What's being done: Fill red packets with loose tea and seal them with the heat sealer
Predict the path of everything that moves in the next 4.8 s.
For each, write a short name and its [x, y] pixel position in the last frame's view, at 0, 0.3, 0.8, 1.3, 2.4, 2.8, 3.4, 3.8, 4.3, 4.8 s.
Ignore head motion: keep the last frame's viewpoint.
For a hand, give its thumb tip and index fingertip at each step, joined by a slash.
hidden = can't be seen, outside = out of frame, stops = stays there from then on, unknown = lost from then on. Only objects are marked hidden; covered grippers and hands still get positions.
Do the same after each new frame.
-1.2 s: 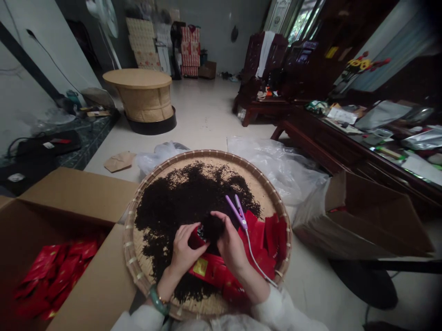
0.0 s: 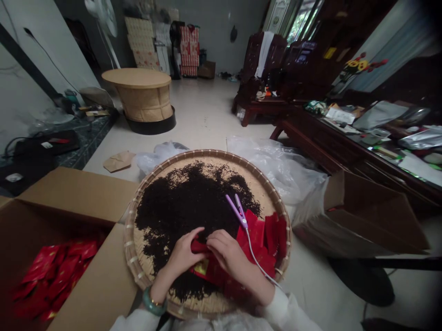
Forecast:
red foil packet with gold label: [200, 246] [203, 245] [210, 247] [205, 240] [202, 246] [205, 249] [207, 250] [205, 255] [203, 255] [201, 258]
left hand: [203, 250]/[203, 230] [205, 256]/[205, 249] [204, 256]/[202, 257] [202, 247]/[200, 248] [210, 252]/[207, 252] [211, 256]/[211, 251] [208, 244]/[205, 234] [207, 241]/[204, 239] [208, 243]/[207, 243] [206, 238]/[204, 240]
right hand: [209, 246]/[203, 250] [211, 246]/[217, 254] [220, 225]/[216, 238] [209, 231]/[217, 234] [208, 247]/[205, 245] [210, 252]/[214, 254] [211, 237]/[214, 241] [210, 241]/[207, 234] [211, 253]/[214, 252] [205, 249]/[213, 253]

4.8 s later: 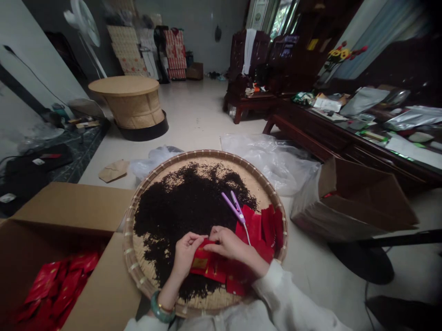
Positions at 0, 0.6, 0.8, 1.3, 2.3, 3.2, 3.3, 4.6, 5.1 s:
purple heat sealer: [235, 209] [235, 209] [235, 209] [231, 202] [208, 238] [207, 237] [207, 237] [207, 237] [211, 232]
left hand: [204, 237]/[203, 240] [204, 236]/[203, 236] [205, 238]/[204, 237] [210, 240]/[207, 236] [210, 248]/[207, 240] [199, 234]/[201, 232] [199, 234]/[201, 232] [200, 235]/[202, 232] [207, 245]/[206, 237]
right hand: [205, 249]/[212, 251] [205, 235]/[210, 237] [204, 237]/[207, 238] [227, 206]/[232, 194] [212, 241]/[204, 234] [205, 240]/[203, 239] [204, 240]/[203, 241] [204, 240]/[204, 243] [210, 236]/[208, 230]

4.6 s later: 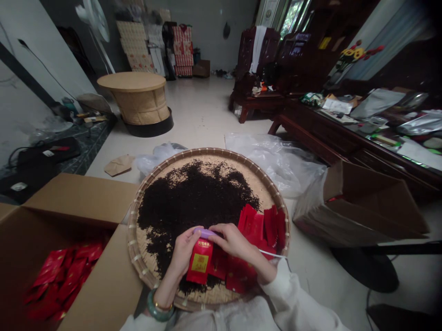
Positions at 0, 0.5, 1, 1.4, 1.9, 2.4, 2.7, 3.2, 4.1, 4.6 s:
purple heat sealer: [209, 234] [213, 229] [213, 226] [224, 218] [236, 226] stops
red foil packet with gold label: [200, 259] [202, 251] [202, 250] [201, 249] [204, 244] hidden hidden hidden hidden hidden
red foil packet with gold label: [218, 266] [218, 266] [218, 266] [218, 266] [218, 266] [218, 266] [209, 261] [206, 254] [201, 247] [203, 253]
left hand: [202, 230]/[204, 228] [208, 241]/[207, 234] [206, 235]/[206, 232] [201, 229]/[200, 236] [205, 237]/[204, 230] [124, 249]/[136, 215] [204, 250]/[209, 246] [205, 248]/[200, 250] [200, 245]/[204, 245] [200, 244]/[205, 247]
right hand: [206, 236]/[206, 239] [212, 232]/[210, 227] [213, 229]/[211, 222] [218, 223]/[220, 218] [210, 225]/[209, 228] [220, 264]/[215, 256] [214, 246]/[209, 244] [217, 241]/[212, 228] [212, 245]/[212, 250] [199, 257]/[199, 264]

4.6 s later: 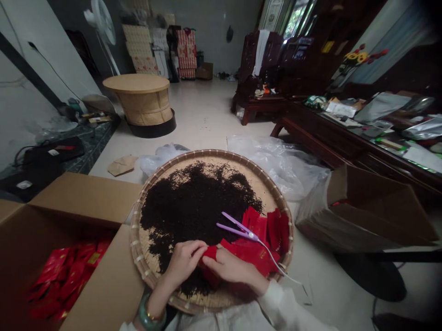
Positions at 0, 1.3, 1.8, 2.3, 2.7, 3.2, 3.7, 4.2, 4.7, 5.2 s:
red foil packet with gold label: [209, 255] [190, 242] [173, 236] [172, 235] [175, 234] [189, 231] [197, 226] [191, 227] [201, 231] [204, 235]
handful of dark loose tea: hidden hidden hidden hidden [203, 220] [212, 217] [207, 212] hidden hidden hidden
left hand: [203, 246]/[208, 249] [188, 248]/[194, 233] [180, 238]/[173, 227] [179, 236]/[172, 227] [181, 235]/[173, 225] [190, 233]/[186, 222] [198, 228]/[195, 215] [196, 227]/[190, 214] [198, 246]/[200, 239] [200, 247]/[199, 245]
right hand: [202, 259]/[202, 267] [203, 229]/[190, 238] [185, 254]/[180, 224] [185, 248]/[184, 238] [199, 213]/[198, 213] [219, 204]/[213, 204] [221, 196]/[204, 200] [200, 226]/[194, 221] [210, 220]/[209, 225] [203, 230]/[210, 235]

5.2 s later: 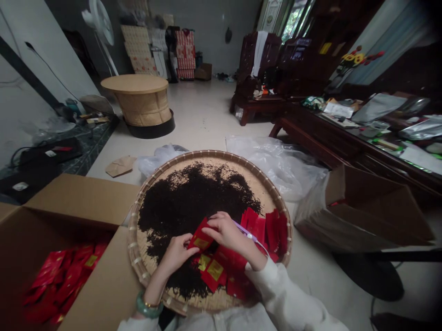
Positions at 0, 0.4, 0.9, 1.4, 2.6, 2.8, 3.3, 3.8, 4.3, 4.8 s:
purple heat sealer: [244, 232] [244, 232] [244, 232] [244, 232] [214, 231] [214, 233] [213, 235] [212, 234] [213, 233] [216, 231]
red foil packet with gold label: [202, 237] [198, 245] [203, 246] [203, 250] [205, 250] [205, 251] [202, 260] [203, 261] [203, 258] [204, 252]
left hand: [198, 248]/[198, 247] [198, 251]/[208, 241] [206, 248]/[206, 242] [210, 244]/[210, 237] [217, 254]/[212, 245] [211, 244]/[209, 234] [205, 233]/[208, 231] [205, 233]/[208, 232] [209, 237]/[210, 233] [212, 249]/[211, 242]
right hand: [201, 231]/[208, 236] [203, 251]/[199, 250] [210, 241]/[209, 240] [206, 230]/[210, 240] [214, 236]/[208, 231] [213, 236]/[209, 234] [209, 238]/[208, 234] [208, 237]/[207, 237] [209, 235]/[208, 236] [213, 233]/[211, 231]

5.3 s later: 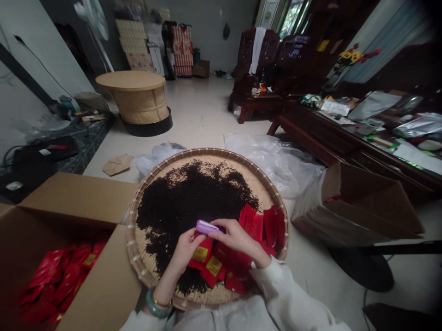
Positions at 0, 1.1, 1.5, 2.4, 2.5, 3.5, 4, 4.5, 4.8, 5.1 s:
purple heat sealer: [211, 228] [223, 222] [232, 225] stops
red foil packet with gold label: [201, 250] [173, 234] hidden hidden hidden hidden hidden hidden hidden hidden
red foil packet with gold label: [213, 268] [213, 268] [213, 268] [203, 237] [201, 239] [209, 238] [200, 231] [193, 224] stops
left hand: [207, 235]/[207, 233] [167, 235]/[172, 226] [202, 244]/[202, 232] [202, 243]/[206, 234] [200, 240]/[206, 234] [204, 246]/[207, 227] [199, 234]/[199, 219] [196, 227]/[190, 215] stops
right hand: [209, 231]/[207, 225] [215, 228]/[215, 233] [218, 242]/[216, 242] [209, 236]/[212, 240] [209, 238]/[211, 243] [207, 234]/[206, 247] unknown

